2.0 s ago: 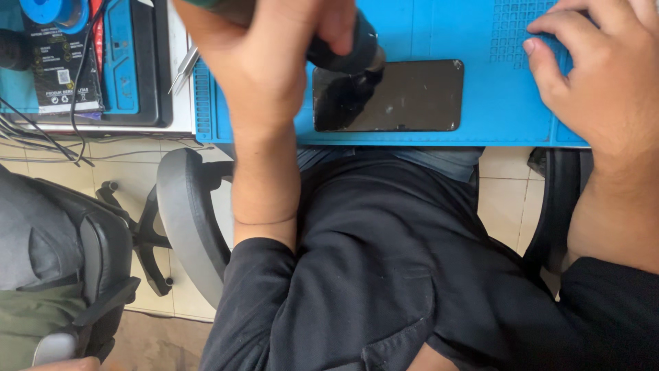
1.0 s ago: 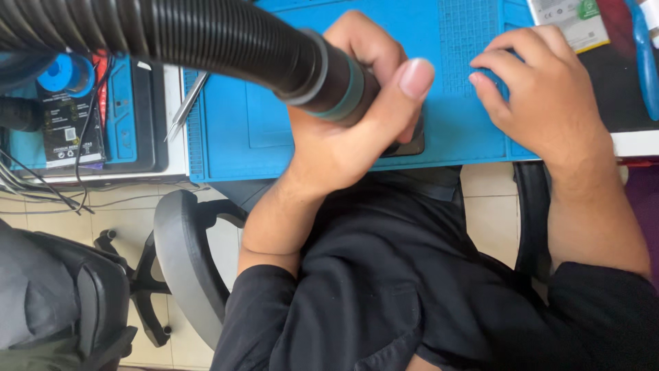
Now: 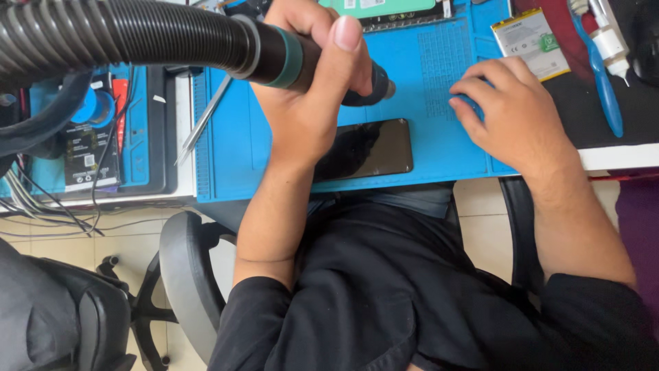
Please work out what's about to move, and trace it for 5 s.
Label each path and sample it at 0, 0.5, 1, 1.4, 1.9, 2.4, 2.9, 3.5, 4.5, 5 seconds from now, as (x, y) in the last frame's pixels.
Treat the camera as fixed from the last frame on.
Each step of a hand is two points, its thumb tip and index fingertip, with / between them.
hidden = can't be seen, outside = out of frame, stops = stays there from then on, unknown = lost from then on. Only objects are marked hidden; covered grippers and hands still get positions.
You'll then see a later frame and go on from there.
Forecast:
black hot air gun with teal ring and ribbed hose: (311, 67) (331, 97) (284, 102) (302, 91) (339, 110) (350, 116) (317, 93) (325, 138) (187, 152) (268, 111)
left hand: (351, 21)/(332, 47) (379, 71)/(353, 85) (329, 73)/(306, 89) (348, 66)/(337, 105) (386, 85)/(358, 101) (396, 100)/(366, 110) (367, 63)/(340, 81) (377, 133)/(345, 132) (228, 130)/(208, 130) unknown
right hand: (456, 102)/(461, 95) (458, 99)/(464, 93) (460, 102)/(465, 94) (466, 104)/(465, 99) (466, 104)/(468, 100) (465, 100)/(469, 97) (464, 104)/(468, 95) (474, 106)/(476, 98) (476, 115)/(476, 107) (479, 113)/(479, 104)

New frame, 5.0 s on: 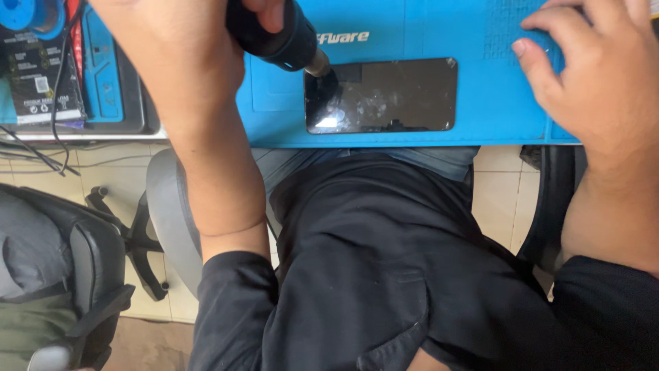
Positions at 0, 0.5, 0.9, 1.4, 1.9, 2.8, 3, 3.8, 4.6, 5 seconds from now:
black hot air gun with teal ring and ribbed hose: (275, 55) (375, 5) outside outside outside outside (133, 28) (408, 7) (117, 4) outside
right hand: (536, 68)/(539, 56) (526, 56)/(534, 45) (509, 57)/(521, 40) (509, 50)/(522, 35) (511, 44)/(521, 30) (509, 44)/(519, 32) (511, 44)/(521, 32) (510, 45)/(518, 25) stops

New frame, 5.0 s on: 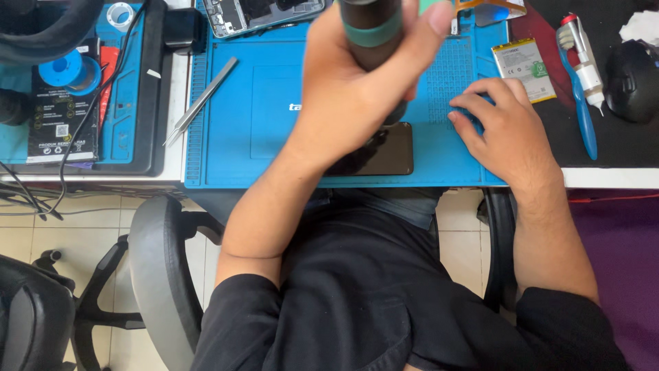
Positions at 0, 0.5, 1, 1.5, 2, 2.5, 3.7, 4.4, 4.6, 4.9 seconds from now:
black hot air gun with teal ring and ribbed hose: (375, 54) (335, 66) (242, 53) (392, 62) (395, 94) (396, 76) (258, 88) (387, 98) (374, 111) (357, 100)
left hand: (438, 20)/(403, 70) (397, 28)/(369, 65) (301, 10)/(286, 58) (462, 43)/(426, 74) (468, 82)/(428, 87) (425, 107)/(400, 28) (334, 126)/(289, 57) (402, 132)/(387, 55) (396, 147)/(384, 71) (380, 134)/(365, 54)

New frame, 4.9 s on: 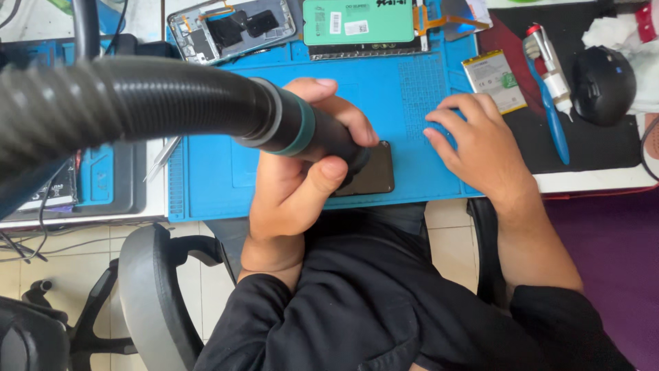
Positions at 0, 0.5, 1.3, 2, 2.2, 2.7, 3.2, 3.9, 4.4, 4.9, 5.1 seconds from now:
black hot air gun with teal ring and ribbed hose: (319, 134) (300, 152) (301, 135) (308, 129) (298, 134) (302, 129) (305, 136) (310, 135) (327, 149) (312, 151) (321, 158)
left hand: (343, 168)/(325, 87) (328, 185)/(311, 104) (330, 168)/(308, 91) (340, 155)/(311, 86) (334, 164)/(310, 92) (333, 155)/(310, 89) (333, 164)/(321, 109) (340, 163)/(336, 119) (351, 180)/(341, 121) (349, 170)/(323, 114) (354, 185)/(333, 126)
right hand: (428, 134)/(431, 119) (396, 216)/(399, 142) (369, 220)/(386, 130) (372, 204)/(374, 124) (373, 205)/(375, 126) (379, 203)/(384, 128) (404, 152)/(404, 111) (403, 152)/(396, 123) (402, 153)/(394, 128) stops

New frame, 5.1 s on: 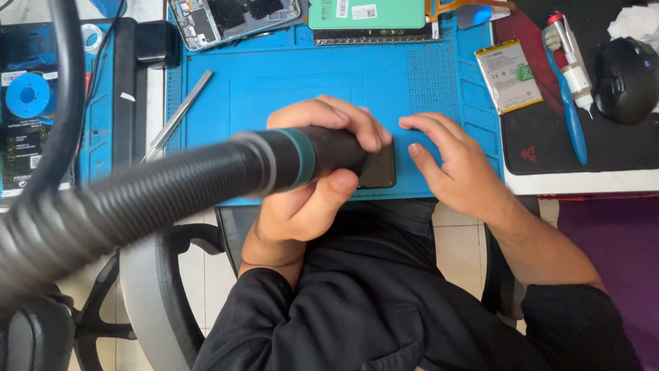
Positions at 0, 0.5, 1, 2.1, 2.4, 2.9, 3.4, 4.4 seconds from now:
left hand: (357, 182)/(336, 118) (347, 184)/(332, 119) (335, 191)/(333, 128) (365, 185)/(347, 120) (338, 189)/(342, 140) (355, 190)/(347, 127) (346, 185)/(335, 127) (349, 193)/(341, 134)

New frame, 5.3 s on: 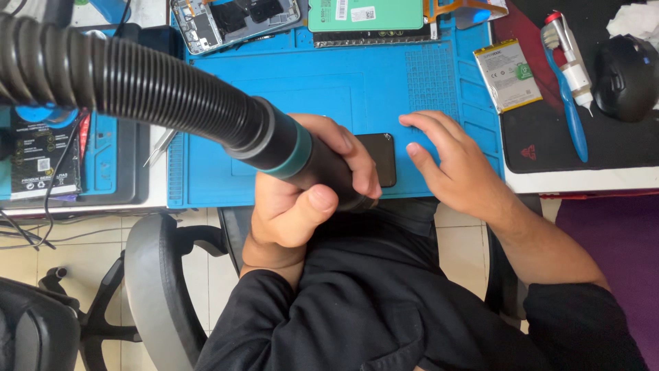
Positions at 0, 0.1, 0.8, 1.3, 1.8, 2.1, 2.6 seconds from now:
left hand: (333, 193)/(341, 147) (334, 188)/(335, 140) (333, 200)/(342, 157) (339, 207)/(343, 154) (350, 192)/(337, 137) (338, 207)/(345, 155) (350, 194)/(337, 140)

